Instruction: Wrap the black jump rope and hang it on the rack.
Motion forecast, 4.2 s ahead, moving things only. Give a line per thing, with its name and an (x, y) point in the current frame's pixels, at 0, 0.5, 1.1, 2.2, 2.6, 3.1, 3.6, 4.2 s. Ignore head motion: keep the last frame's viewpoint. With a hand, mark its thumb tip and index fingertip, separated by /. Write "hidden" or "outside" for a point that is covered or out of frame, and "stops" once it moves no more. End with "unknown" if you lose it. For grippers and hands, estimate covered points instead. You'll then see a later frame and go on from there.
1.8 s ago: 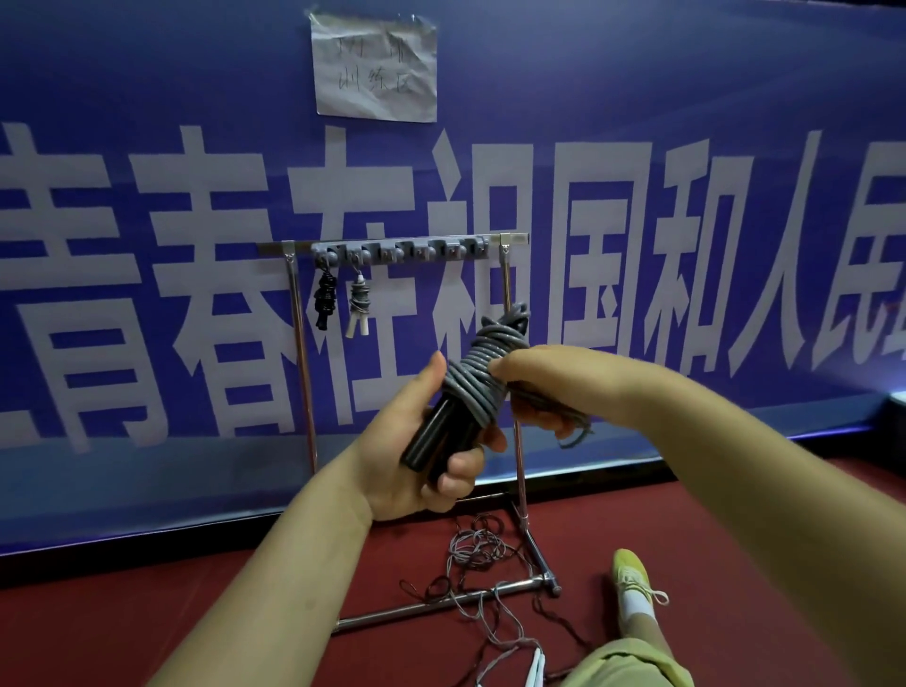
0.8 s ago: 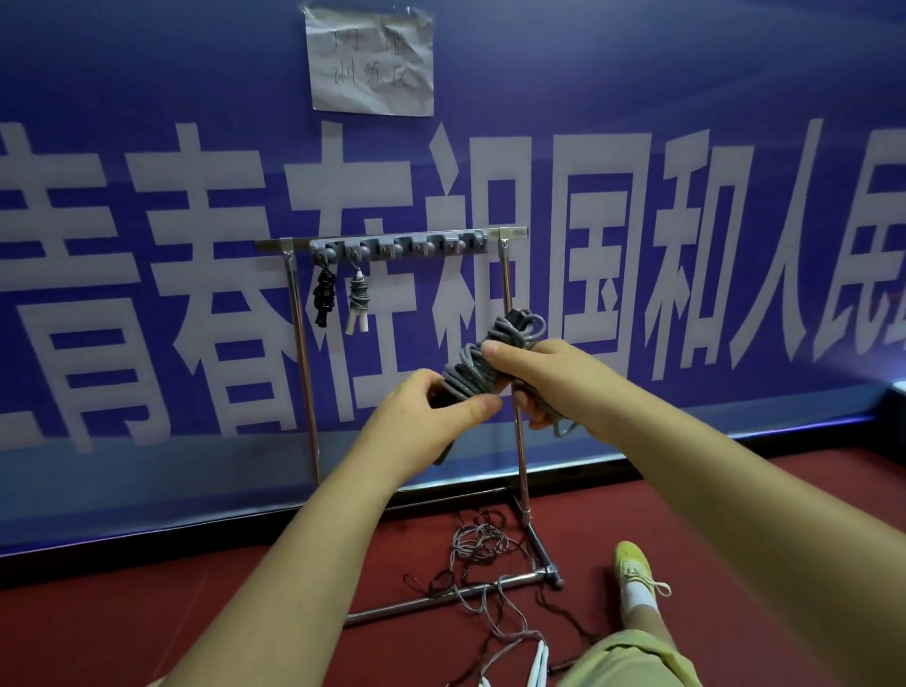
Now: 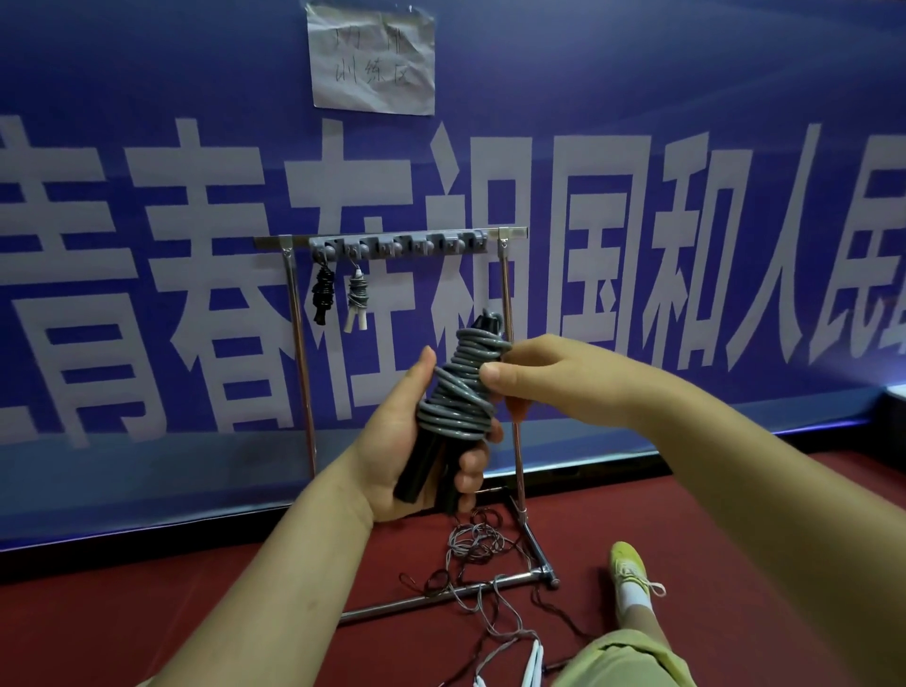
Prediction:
gray jump rope with black handles: (459, 401) (459, 406) (440, 384) (457, 394) (466, 409) (464, 422) (466, 423) (457, 431)
left hand: (438, 347)/(505, 435) (452, 367)/(491, 422) (445, 364)/(475, 380) (464, 411)/(465, 408) (480, 417)/(494, 381) (478, 419)/(497, 351) (472, 421)/(510, 353) (462, 427)/(488, 384)
right hand: (473, 365)/(476, 397) (482, 383)/(505, 395) (513, 374)/(514, 383) (505, 354)/(498, 350) (527, 367)/(529, 371) (505, 361)/(518, 371) (514, 342)/(515, 357) (479, 349)/(491, 363)

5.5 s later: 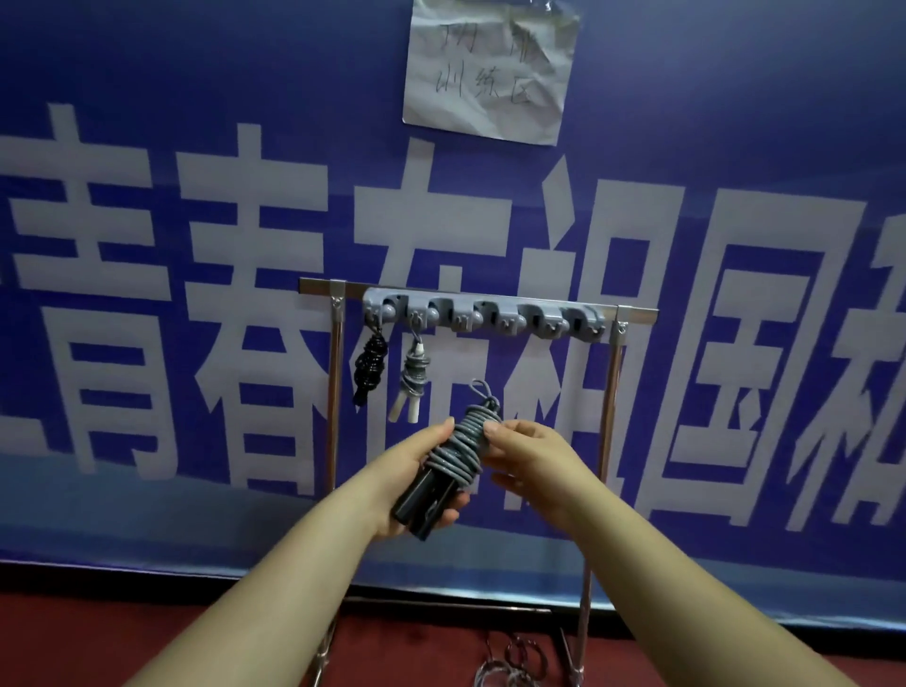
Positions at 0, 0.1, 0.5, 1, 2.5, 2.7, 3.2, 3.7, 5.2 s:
gray jump rope with black handles: (454, 465) (455, 428) (448, 369) (458, 378) stops
left hand: (461, 421)/(482, 470) (456, 391)/(471, 433) (404, 366)/(403, 379) (417, 415)/(423, 426) outside outside outside outside outside
right hand: (481, 426)/(481, 437) (473, 398)/(472, 404) (461, 346)/(464, 347) (456, 394)/(478, 390) outside outside outside (556, 677)/(544, 683) outside

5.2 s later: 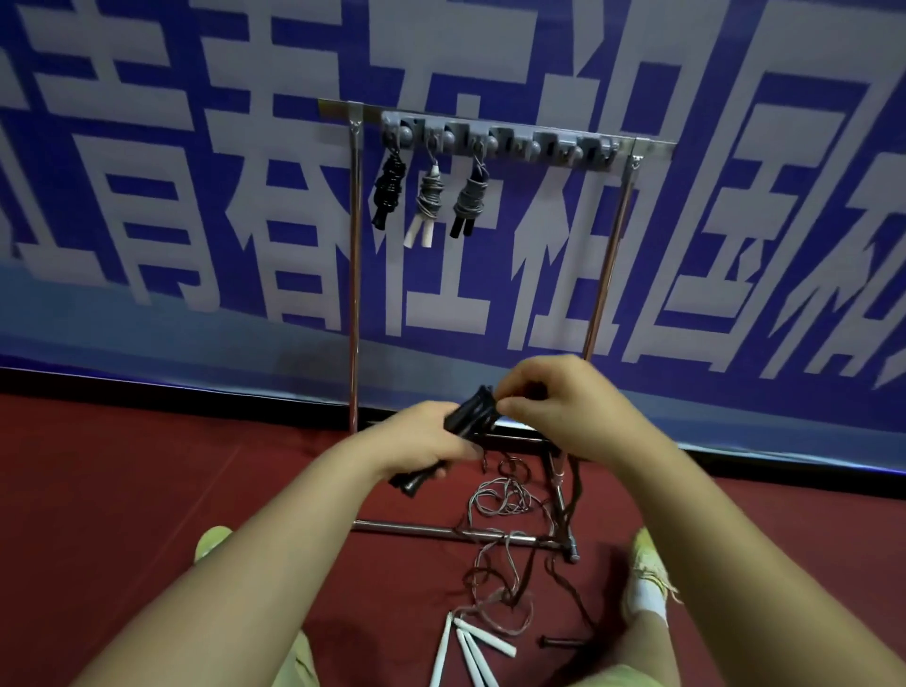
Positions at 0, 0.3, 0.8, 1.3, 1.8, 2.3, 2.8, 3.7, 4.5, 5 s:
black jump rope: (456, 429) (485, 456) (463, 418) (473, 414) (449, 416) (542, 442) (514, 423) (493, 429) (467, 431) (493, 427)
left hand: (478, 454)/(484, 440) (513, 490)/(529, 478) (485, 415)/(488, 407) (496, 405)/(487, 428) (465, 405)/(454, 433) (548, 452)/(535, 468) (525, 409)/(526, 436) (504, 440)/(510, 452) (464, 448)/(455, 453) (493, 451)/(489, 456)
right hand: (497, 398)/(492, 399) (471, 404)/(490, 402) (501, 395)/(492, 391) (495, 400)/(524, 438) (530, 420)/(528, 417) (521, 396)/(533, 401) (542, 364)/(499, 411) (527, 387)/(512, 442) (501, 413)/(500, 424) (509, 352)/(482, 408)

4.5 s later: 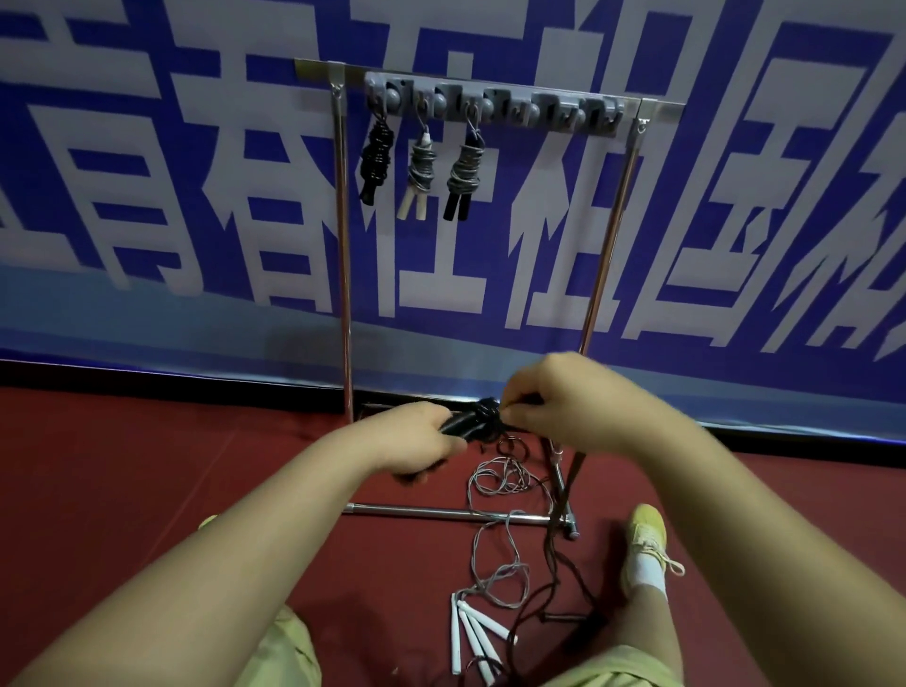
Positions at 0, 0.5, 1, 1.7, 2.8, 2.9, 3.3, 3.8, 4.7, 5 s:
black jump rope: (467, 425) (496, 424) (467, 424) (484, 416) (498, 398) (504, 406) (517, 444) (551, 381) (517, 356) (547, 318)
left hand: (464, 441)/(455, 447) (498, 451)/(493, 456) (460, 439)/(444, 445) (486, 427)/(499, 471) (506, 432)/(485, 447) (517, 434)/(506, 474) (533, 451)/(544, 497) (566, 427)/(539, 450) (477, 328)/(519, 432) (501, 303)/(502, 376)
right hand: (504, 407)/(503, 418) (513, 341)/(484, 403) (475, 395)/(461, 456) (497, 385)/(490, 416) (498, 359)/(488, 405) (507, 355)/(495, 402) (542, 341)/(502, 432) (588, 365)/(604, 312) (559, 333)/(600, 277) (565, 309)/(584, 294)

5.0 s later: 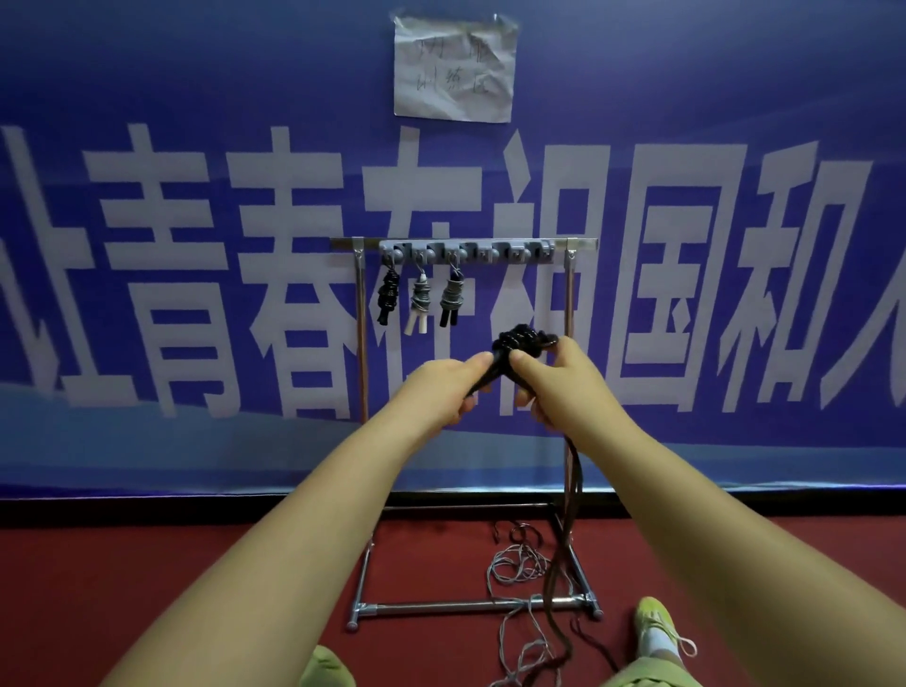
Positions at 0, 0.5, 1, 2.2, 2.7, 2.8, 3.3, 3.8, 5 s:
black jump rope: (507, 354) (502, 375) (498, 349) (508, 355) (521, 355) (527, 354) (528, 357) (516, 381) (522, 343)
left hand: (483, 347)/(490, 389) (480, 359)/(507, 400) (476, 345)/(502, 399) (479, 352)/(515, 414) (497, 361)/(509, 414) (499, 365)/(501, 414) (532, 405)/(524, 431) (496, 382)/(512, 464) (481, 339)/(541, 414)
right hand: (513, 346)/(525, 343) (506, 342)/(526, 312) (508, 321)/(524, 292) (522, 334)/(511, 325) (536, 350)/(538, 404) (541, 350)/(533, 411) (532, 351)/(524, 387) (522, 371)/(525, 424) (519, 343)/(506, 373)

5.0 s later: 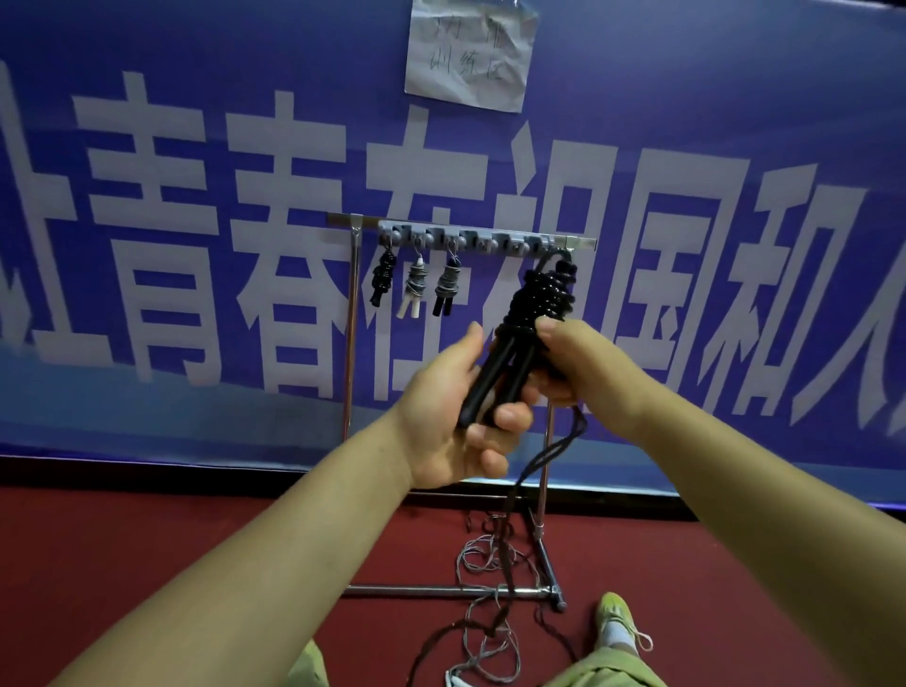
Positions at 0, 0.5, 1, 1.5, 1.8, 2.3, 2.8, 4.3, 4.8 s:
black jump rope: (524, 329) (490, 333) (493, 310) (514, 324) (530, 312) (512, 321) (543, 322) (507, 333) (524, 346)
left hand: (482, 322)/(538, 401) (459, 316)/(486, 392) (462, 321)/(475, 364) (491, 327)/(497, 380) (490, 313)/(529, 391) (488, 324)/(488, 388) (534, 341)/(532, 393) (470, 314)/(501, 386) (503, 346)/(480, 387)
right hand: (522, 328)/(504, 358) (499, 326)/(517, 397) (516, 298)/(486, 379) (518, 311)/(503, 377) (531, 300)/(518, 346) (517, 319)/(506, 383) (543, 304)/(530, 348) (520, 330)/(494, 382) (520, 328)/(480, 395)

